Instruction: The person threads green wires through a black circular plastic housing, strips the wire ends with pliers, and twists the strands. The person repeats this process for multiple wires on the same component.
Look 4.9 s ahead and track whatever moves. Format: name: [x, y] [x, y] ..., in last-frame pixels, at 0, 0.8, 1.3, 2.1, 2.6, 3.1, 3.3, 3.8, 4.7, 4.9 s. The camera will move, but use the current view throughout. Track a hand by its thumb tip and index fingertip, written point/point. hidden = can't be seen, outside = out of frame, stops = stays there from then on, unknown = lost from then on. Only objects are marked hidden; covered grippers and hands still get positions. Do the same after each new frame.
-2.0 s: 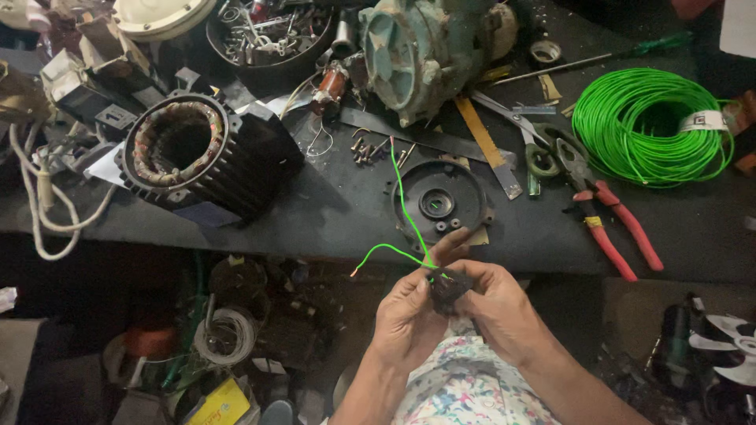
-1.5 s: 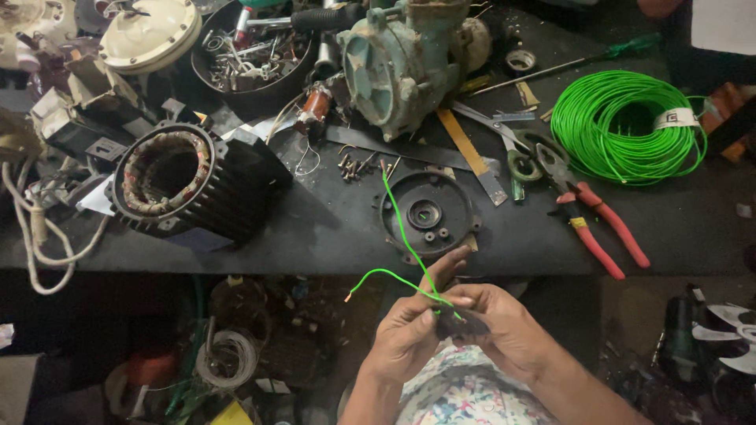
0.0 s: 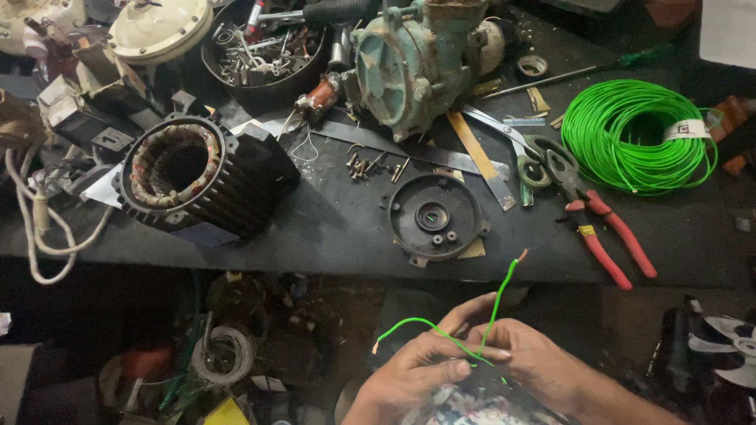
black plastic terminal plate with green wires: [484, 378] [446, 293] [452, 295] [434, 300] [442, 301] [443, 300] [443, 300] [455, 306] [466, 311] [452, 303]
red-handled pliers: [587, 208] [587, 208] [587, 208] [604, 212] [543, 315] [529, 305] [527, 305] [537, 320] [556, 334] [551, 316]
left hand: [466, 368]/[495, 358] [447, 312]/[462, 267] [451, 309]/[473, 271] [427, 304]/[457, 286] [433, 306]/[463, 281] [437, 305]/[464, 279] [436, 308]/[464, 282] [451, 315]/[477, 290] [463, 317]/[489, 292] [444, 311]/[473, 284]
right hand: [473, 354]/[468, 366] [460, 304]/[462, 292] [469, 299]/[465, 290] [612, 245]/[639, 225] [607, 346]/[575, 310] [585, 316]/[562, 293] [580, 321]/[559, 296] [596, 354]/[567, 320] [620, 362]/[607, 365] [611, 354]/[569, 322]

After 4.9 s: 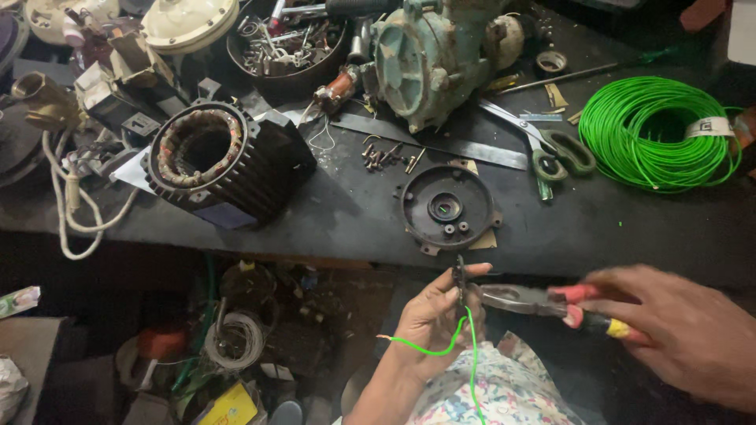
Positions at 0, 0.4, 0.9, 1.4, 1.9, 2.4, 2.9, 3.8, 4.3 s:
red-handled pliers: [560, 306] [548, 291] [553, 295] [555, 302] [554, 291] stops
left hand: [452, 292]/[482, 268] [455, 285]/[484, 259] [463, 289]/[491, 263] [467, 288]/[493, 266] [463, 285]/[489, 263] [469, 288]/[494, 266] [471, 287]/[496, 263] [464, 286]/[489, 263] [463, 283]/[485, 259]
right hand: [621, 346]/[579, 314] [608, 311]/[588, 287] [615, 326]/[582, 288] [603, 328]/[579, 314] [619, 324]/[592, 286] [621, 321]/[604, 300] [614, 330]/[584, 293] [609, 311]/[602, 287] [600, 308]/[596, 289]

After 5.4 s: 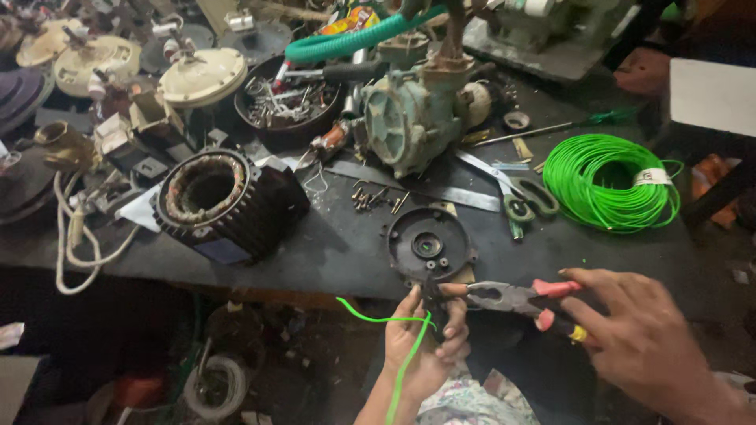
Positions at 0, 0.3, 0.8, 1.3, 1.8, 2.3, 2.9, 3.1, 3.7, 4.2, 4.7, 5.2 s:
black plastic terminal plate with green wires: [433, 308] [432, 309] [429, 303] [425, 295] [433, 301] [436, 299] [426, 287] [430, 288] [453, 304] [431, 291] stops
red-handled pliers: [539, 303] [534, 320] [522, 325] [508, 322] [518, 339] [545, 348] [516, 321] [515, 321] [530, 353] [546, 328] [520, 315] [514, 313]
left hand: [416, 291]/[460, 288] [414, 286]/[447, 287] [428, 295]/[453, 279] [436, 298]/[454, 278] [447, 312]/[461, 296] [440, 301]/[461, 292] [437, 291]/[459, 277] [440, 292]/[462, 280] [458, 313]/[481, 305] [433, 291]/[456, 280] [433, 284]/[457, 273] [433, 284]/[457, 273]
right hand: [589, 340]/[559, 299] [598, 348]/[567, 311] [583, 342]/[554, 305] [565, 343]/[547, 311] [574, 382]/[563, 354] [613, 409]/[581, 387] [583, 354]/[554, 312] [572, 355]/[554, 317] [588, 386]/[579, 376] [604, 376]/[567, 324] [575, 354]/[556, 306] [576, 334]/[554, 290]

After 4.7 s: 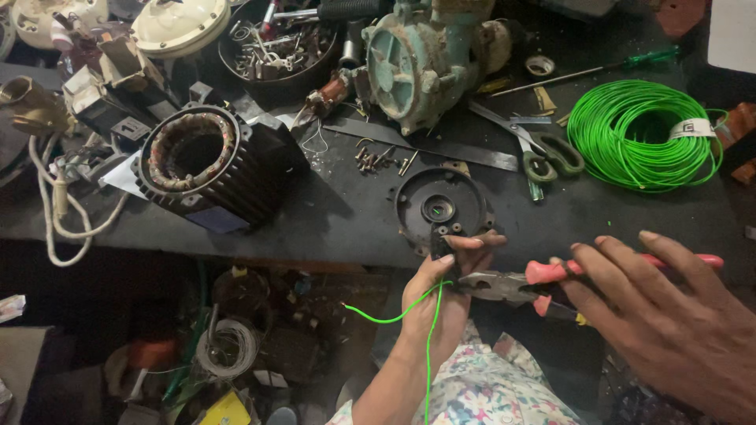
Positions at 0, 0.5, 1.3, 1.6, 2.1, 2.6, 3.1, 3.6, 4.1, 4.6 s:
red-handled pliers: [537, 288] [531, 287] [532, 286] [535, 281] [531, 280] [532, 280] [533, 277] [536, 271] [526, 272] [535, 273]
right hand: [596, 328]/[577, 279] [599, 308]/[577, 263] [610, 317]/[589, 283] [610, 307]/[575, 264] [593, 291]/[575, 251] [609, 286]/[577, 247] [607, 300]/[590, 260] [610, 295]/[579, 244] [604, 283]/[576, 239] [607, 266]/[588, 234]

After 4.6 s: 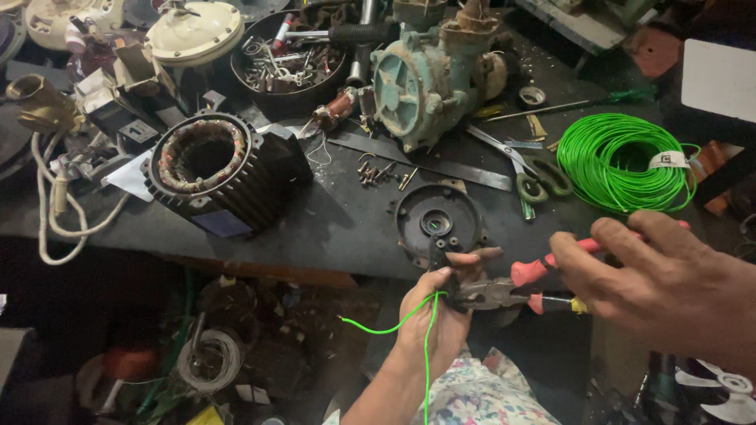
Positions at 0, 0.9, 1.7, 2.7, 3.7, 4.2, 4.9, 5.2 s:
black plastic terminal plate with green wires: [444, 274] [438, 248] [437, 247] [434, 244] [435, 242] [429, 247] stops
red-handled pliers: [528, 288] [550, 231] [539, 231] stops
left hand: [444, 271]/[469, 261] [445, 265]/[429, 192] [441, 267]/[414, 199] [424, 260]/[409, 207] [423, 262]/[418, 201] [424, 262]/[420, 203] stops
right hand: [597, 284]/[580, 253] [574, 265]/[581, 229] [465, 252]/[459, 229] [468, 251]/[459, 230] [444, 296]/[443, 278] [454, 262]/[452, 246] [456, 266]/[442, 243] [454, 271]/[448, 253]

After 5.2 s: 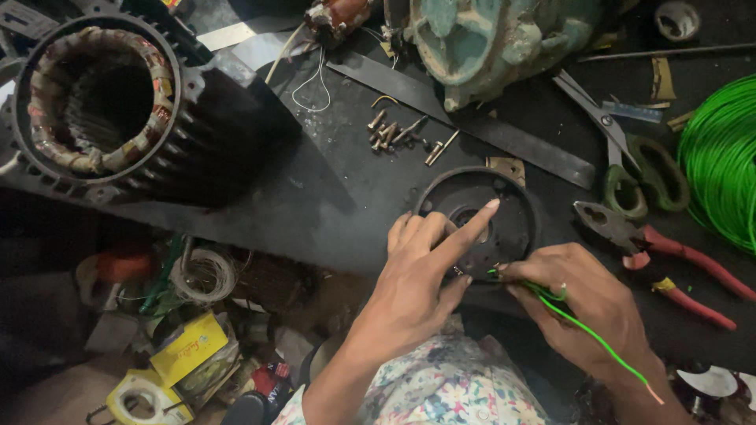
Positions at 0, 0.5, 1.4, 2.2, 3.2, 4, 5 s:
black plastic terminal plate with green wires: [477, 260] [479, 264] [479, 266] [474, 267] stops
left hand: [465, 283]/[492, 205] [465, 286]/[489, 207] [466, 291]/[484, 211] [464, 284]/[466, 210] [464, 285]/[464, 214] [470, 307]/[465, 225] [472, 307]/[462, 227]
right hand: [509, 293]/[509, 271] [506, 284]/[513, 271] [506, 285]/[502, 249] [502, 294]/[495, 249] [504, 293]/[499, 253] [506, 297]/[497, 259] [501, 293]/[506, 247]

